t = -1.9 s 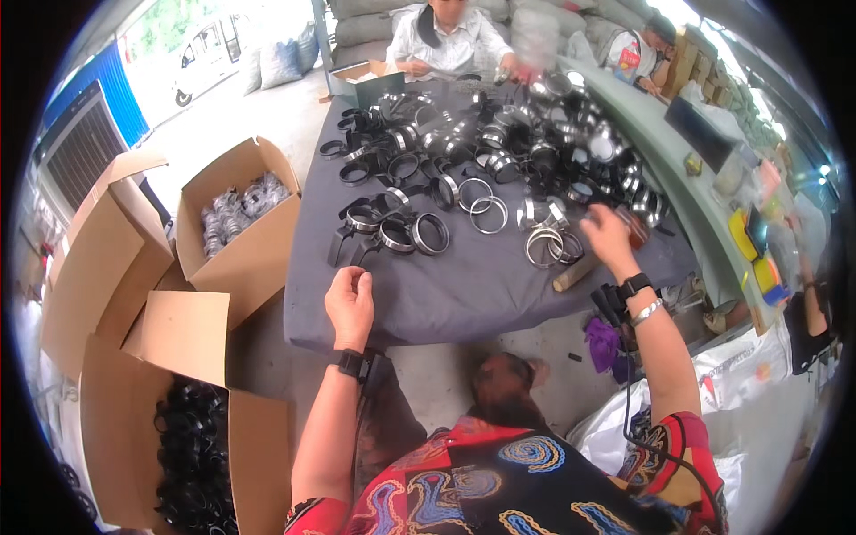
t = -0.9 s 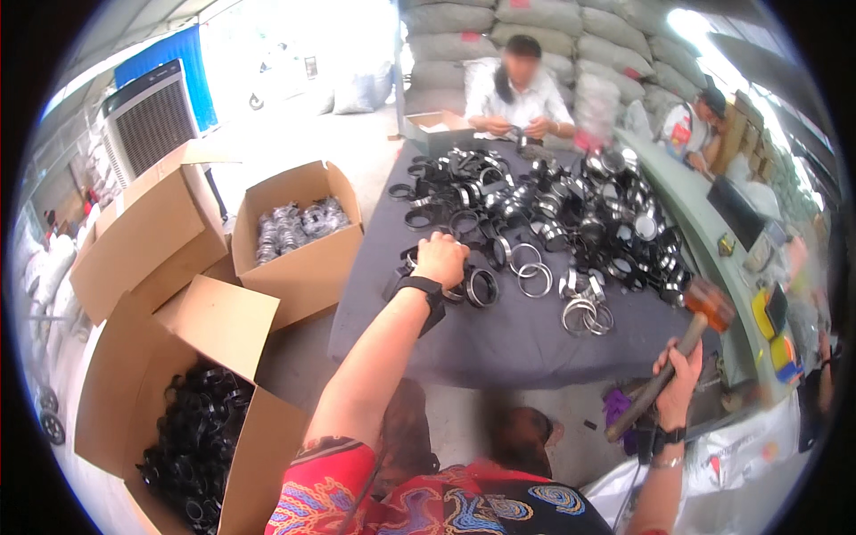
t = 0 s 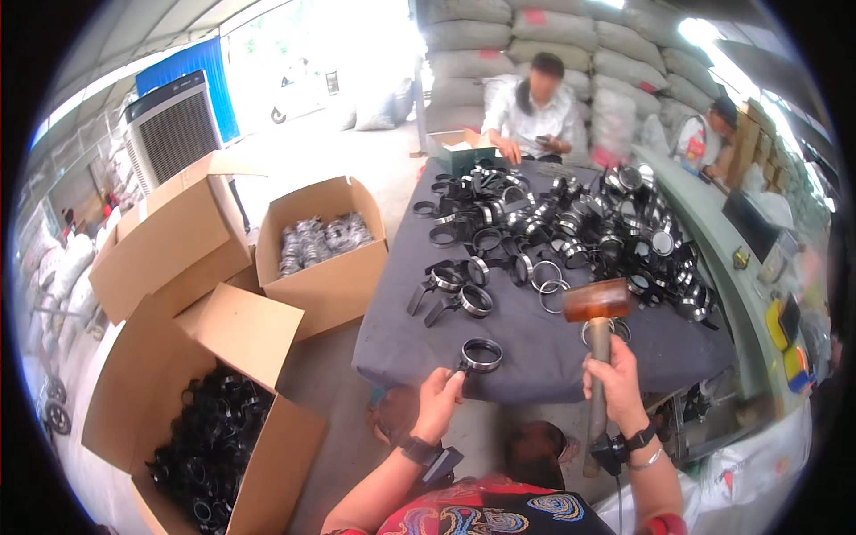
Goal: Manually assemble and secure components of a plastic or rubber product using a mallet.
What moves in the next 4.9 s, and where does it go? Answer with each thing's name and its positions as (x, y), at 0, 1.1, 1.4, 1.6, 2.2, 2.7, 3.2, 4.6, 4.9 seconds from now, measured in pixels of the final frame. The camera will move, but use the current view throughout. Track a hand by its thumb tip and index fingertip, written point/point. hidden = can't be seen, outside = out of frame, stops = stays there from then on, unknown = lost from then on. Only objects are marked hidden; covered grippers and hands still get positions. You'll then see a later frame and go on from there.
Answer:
mallet with amber head: (599, 337) (582, 288) (578, 328) (610, 295) (546, 327) (534, 348) (505, 341) (434, 310) (451, 361)
black handled ring with metal band: (479, 356) (501, 347) (506, 346) (495, 348) (480, 347) (493, 351) (492, 353) (409, 344) (408, 347)
left hand: (460, 374)/(460, 382) (495, 370)/(498, 385) (498, 370)/(498, 385) (492, 373)/(489, 390) (474, 379)/(476, 392) (484, 384)/(487, 398) (484, 384)/(487, 397) (407, 373)/(412, 385) (407, 372)/(412, 385)
right hand: (591, 364)/(592, 339) (578, 326)/(580, 290) (578, 358)/(577, 322) (594, 327)/(596, 281) (548, 360)/(553, 311) (542, 369)/(544, 324) (513, 361)/(510, 315) (442, 335)/(440, 287) (461, 377)/(459, 331)

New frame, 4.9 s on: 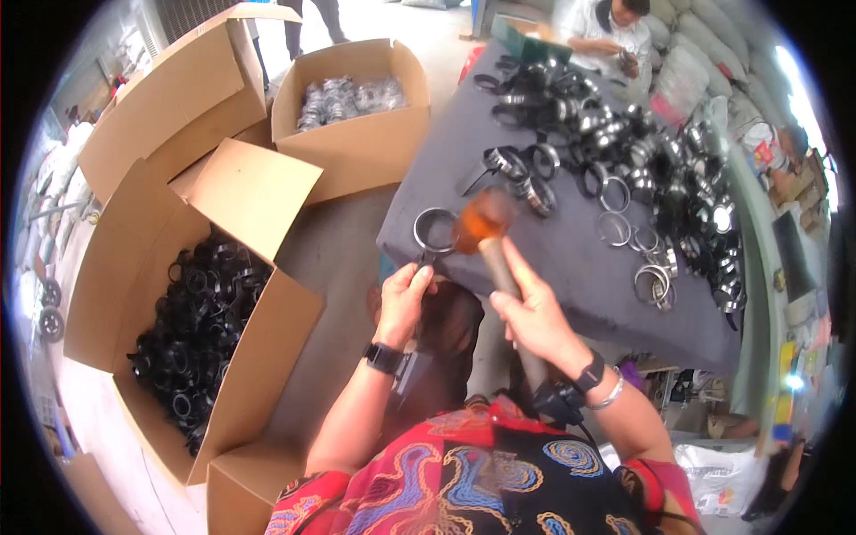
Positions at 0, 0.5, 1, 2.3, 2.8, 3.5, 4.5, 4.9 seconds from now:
mallet with amber head: (499, 265) (466, 245) (478, 220) (622, 252) (614, 248) (488, 224) (423, 236) (477, 189)
black handled ring with metal band: (506, 163) (506, 163) (506, 163) (498, 158) (435, 183) (430, 233) (426, 235) (440, 222)
left hand: (430, 262)/(431, 278) (427, 264)/(430, 280) (419, 266)/(422, 280) (474, 153)/(460, 156) (409, 200)/(408, 217) (412, 260)/(415, 274) (415, 264)/(418, 278) (422, 261)/(424, 276)
right hand: (503, 286)/(513, 228) (473, 294)/(466, 222) (482, 260)/(490, 201) (601, 274)/(610, 252) (592, 274)/(602, 249) (485, 252)/(487, 191) (445, 263)/(421, 196) (472, 234)/(476, 170)

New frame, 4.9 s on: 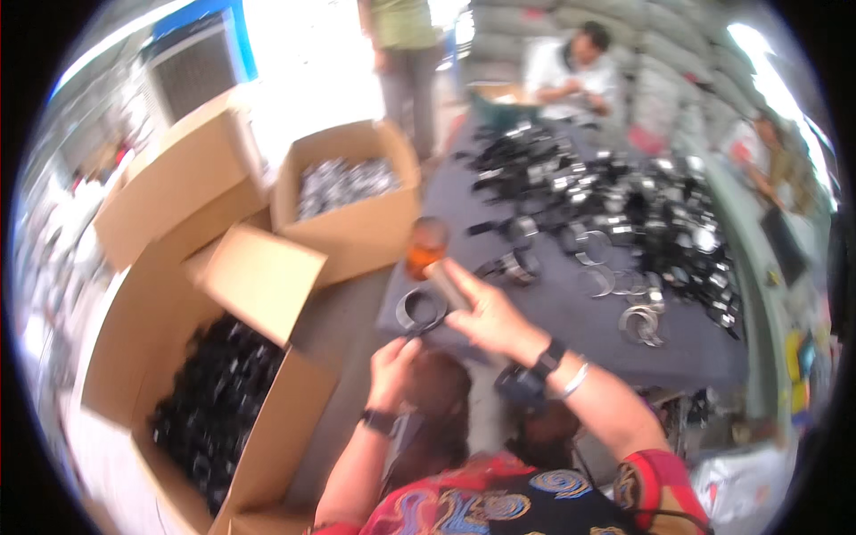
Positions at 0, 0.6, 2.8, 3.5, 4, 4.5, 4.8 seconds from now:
mallet with amber head: (444, 281) (453, 335) (582, 320) (580, 316) (581, 309) (582, 310) (542, 299)
black handled ring with metal band: (420, 310) (397, 319) (507, 114) hidden hidden hidden hidden
black handled ring with metal band: (519, 230) (519, 230) (519, 230) (478, 240) (452, 231) (394, 325) (401, 320)
left hand: (408, 347)/(412, 359) (385, 348)/(391, 361) (485, 121)/(482, 134) (445, 247)/(440, 239) (406, 225)/(401, 226) (367, 345)/(371, 357) (389, 346)/(395, 360)
right hand: (445, 321)/(441, 264) (460, 374)/(465, 313) (565, 347)/(576, 317) (563, 339)/(576, 310) (564, 333)/(574, 305) (569, 334)/(579, 302) (534, 338)/(543, 284)

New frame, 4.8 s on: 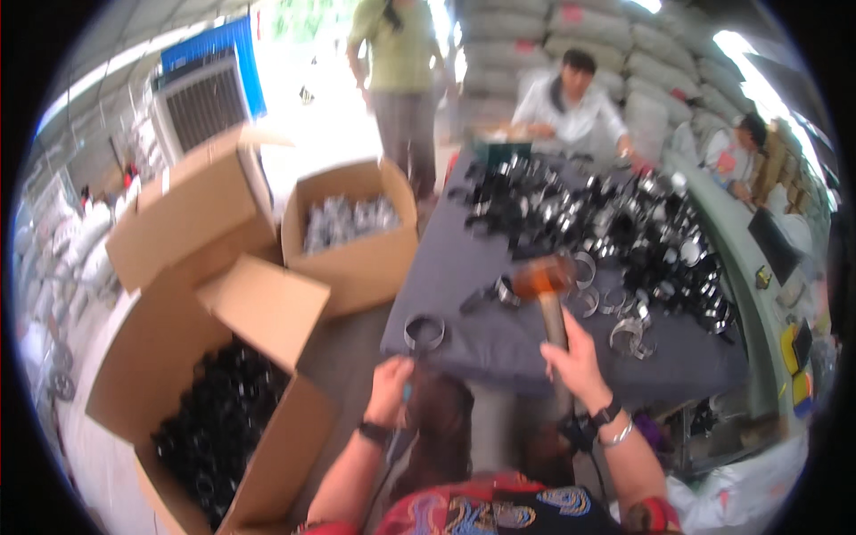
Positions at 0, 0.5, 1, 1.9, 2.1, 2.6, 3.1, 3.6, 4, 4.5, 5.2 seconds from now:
mallet with amber head: (552, 314) (457, 330) (482, 342) (428, 320) (449, 267) (452, 345) (614, 318) (608, 326) (601, 336) (469, 306) (570, 312)
black handled ring with metal band: (424, 333) (424, 343) (421, 337) (424, 340) (418, 340) (409, 337) (410, 339) (418, 309) (412, 352) (418, 334) (430, 326)
left hand: (412, 360)/(416, 374) (413, 373)/(418, 382) (410, 367)/(415, 378) (414, 370)/(420, 380) (408, 372)/(414, 382) (399, 365)/(407, 375) (397, 369)/(403, 379) (396, 337)/(402, 348) (399, 384)/(408, 391) (410, 366)/(417, 374) (409, 349)/(412, 358)
right hand: (545, 350)/(554, 301) (458, 355)/(458, 308) (486, 378)/(488, 326) (442, 330)/(430, 279) (454, 310)/(450, 258) (466, 378)/(461, 327) (595, 341)/(603, 334) (594, 347)/(600, 334) (587, 357)/(595, 339) (468, 342)/(480, 276) (556, 335)/(579, 296)

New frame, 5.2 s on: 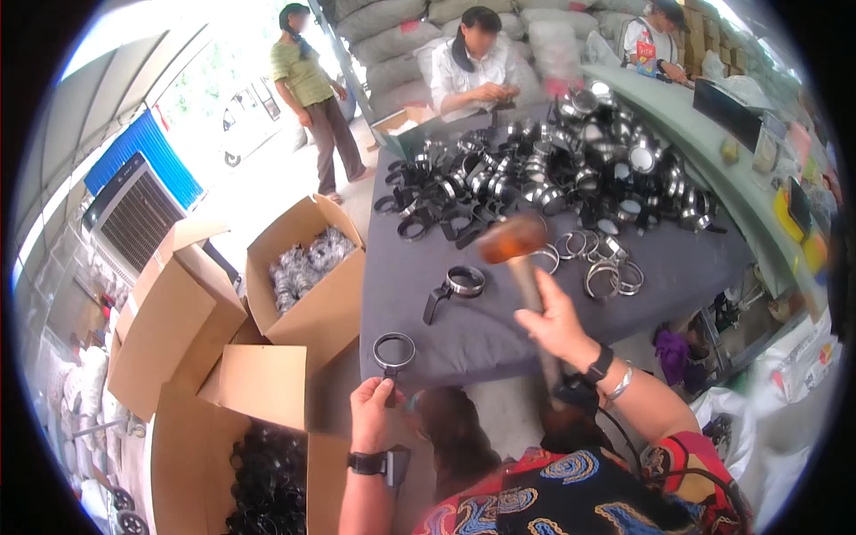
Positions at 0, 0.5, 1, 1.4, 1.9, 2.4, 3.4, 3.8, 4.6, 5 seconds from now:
mallet with amber head: (527, 284) (566, 287) (568, 278) (551, 286) (410, 301) (441, 318) (360, 339) (406, 339) (568, 293) (574, 289)
black handled ring with metal band: (393, 352) (396, 148) hidden hidden hidden hidden hidden hidden hidden hidden
black handled ring with metal band: (463, 281) (463, 281) (463, 280) (400, 342) (396, 365) (395, 361) (388, 366) (393, 363) (407, 298) (428, 120)
left hand: (386, 378)/(393, 385) (378, 150)/(391, 162) (437, 299)/(434, 309) (390, 362)/(398, 373) (403, 392)/(412, 399) (408, 387)/(417, 396) (408, 389)/(417, 397) (409, 390)/(419, 397) (395, 330)/(399, 341) (403, 145)/(415, 152)
right hand: (521, 313)/(531, 263) (553, 318)/(563, 277) (559, 306)/(566, 268) (544, 316)/(549, 271) (426, 336)/(399, 267) (451, 357)/(432, 305) (396, 373)/(353, 328) (424, 355)/(397, 318) (556, 322)/(560, 307) (564, 318)/(565, 300)

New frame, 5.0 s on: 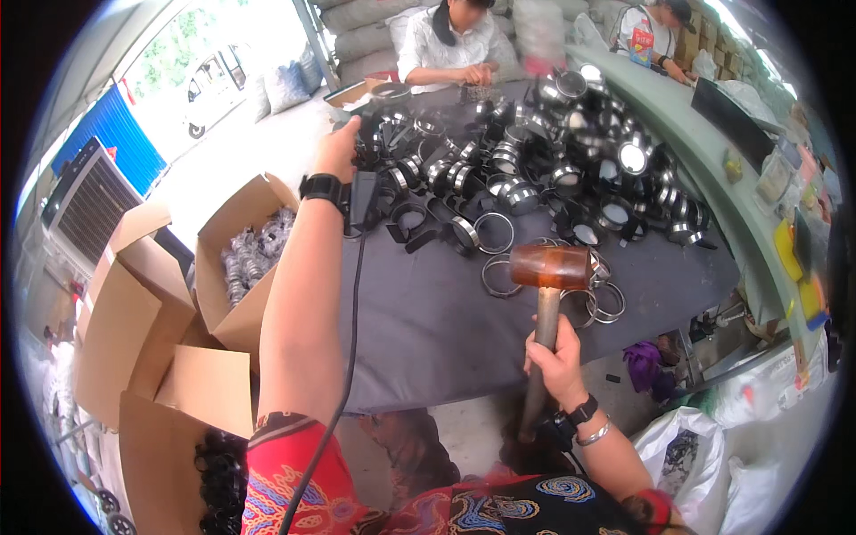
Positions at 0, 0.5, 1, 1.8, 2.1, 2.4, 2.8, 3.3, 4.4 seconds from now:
mallet with amber head: (547, 310) (545, 310) (544, 303) (331, 346) (372, 358) (405, 383) (382, 419) (331, 390) (512, 327)
black handled ring with metal band: (460, 235) (471, 253) (347, 350) (322, 406) (323, 403) (325, 401) (319, 403) (318, 405) (346, 382)
left hand: (355, 125)/(369, 133) (437, 256)/(432, 249) (326, 338)/(323, 339) (357, 411)/(362, 416) (360, 406)/(365, 415) (363, 409)/(368, 416) (361, 409)/(367, 416) (358, 408)/(366, 417) (346, 391)/(347, 398)
right hand: (532, 345)/(536, 322) (528, 342)/(535, 324) (529, 333)/(537, 323) (350, 386)/(318, 307) (382, 382)/(365, 323) (412, 402)/(397, 345) (413, 440)/(370, 404) (364, 412)/(322, 378) (506, 356)/(506, 312)

